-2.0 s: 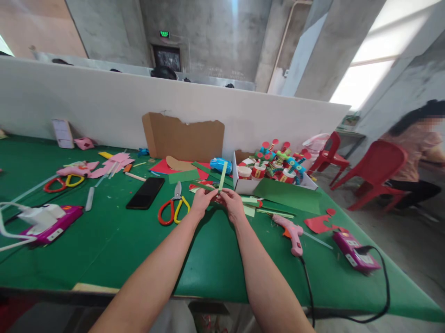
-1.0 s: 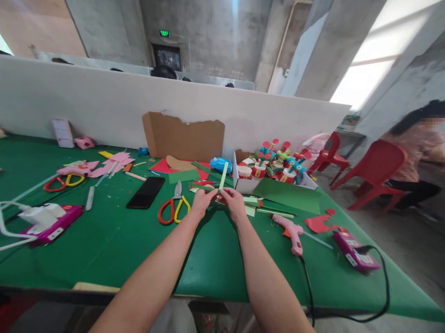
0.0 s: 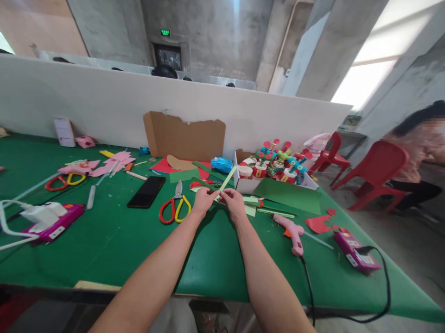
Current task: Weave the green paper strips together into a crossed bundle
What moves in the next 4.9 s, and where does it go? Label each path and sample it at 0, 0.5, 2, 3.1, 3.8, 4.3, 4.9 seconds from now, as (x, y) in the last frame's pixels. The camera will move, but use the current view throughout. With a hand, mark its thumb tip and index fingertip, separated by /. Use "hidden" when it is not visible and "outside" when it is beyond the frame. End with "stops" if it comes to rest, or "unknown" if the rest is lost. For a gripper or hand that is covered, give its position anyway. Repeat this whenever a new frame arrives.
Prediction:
left hand: (221, 190)/(215, 197) (222, 189)/(215, 196) (224, 190)/(220, 191) (221, 188)/(218, 190) (219, 186)/(216, 190) (223, 190)/(221, 192) (224, 190)/(222, 192)

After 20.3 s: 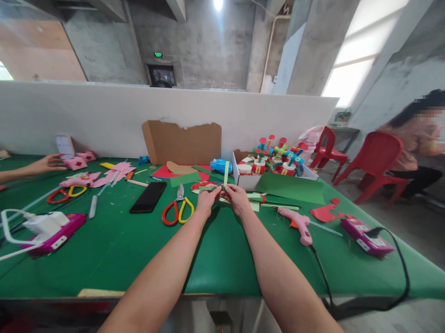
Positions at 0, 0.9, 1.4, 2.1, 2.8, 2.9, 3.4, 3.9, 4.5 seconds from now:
left hand: (224, 185)/(219, 189) (215, 180)/(213, 186) (224, 185)/(222, 189) (219, 183)/(216, 187) (227, 193)/(224, 196) (227, 194)/(224, 197) (227, 192)/(223, 195) (225, 187)/(223, 189) (226, 186)/(224, 190)
right hand: (221, 184)/(222, 185) (225, 183)/(231, 184) (221, 186)/(225, 186) (239, 177)/(240, 177) (231, 183)/(233, 185) (235, 180)/(237, 183) (245, 176)/(246, 178) (220, 188)/(223, 184) (222, 186)/(225, 185)

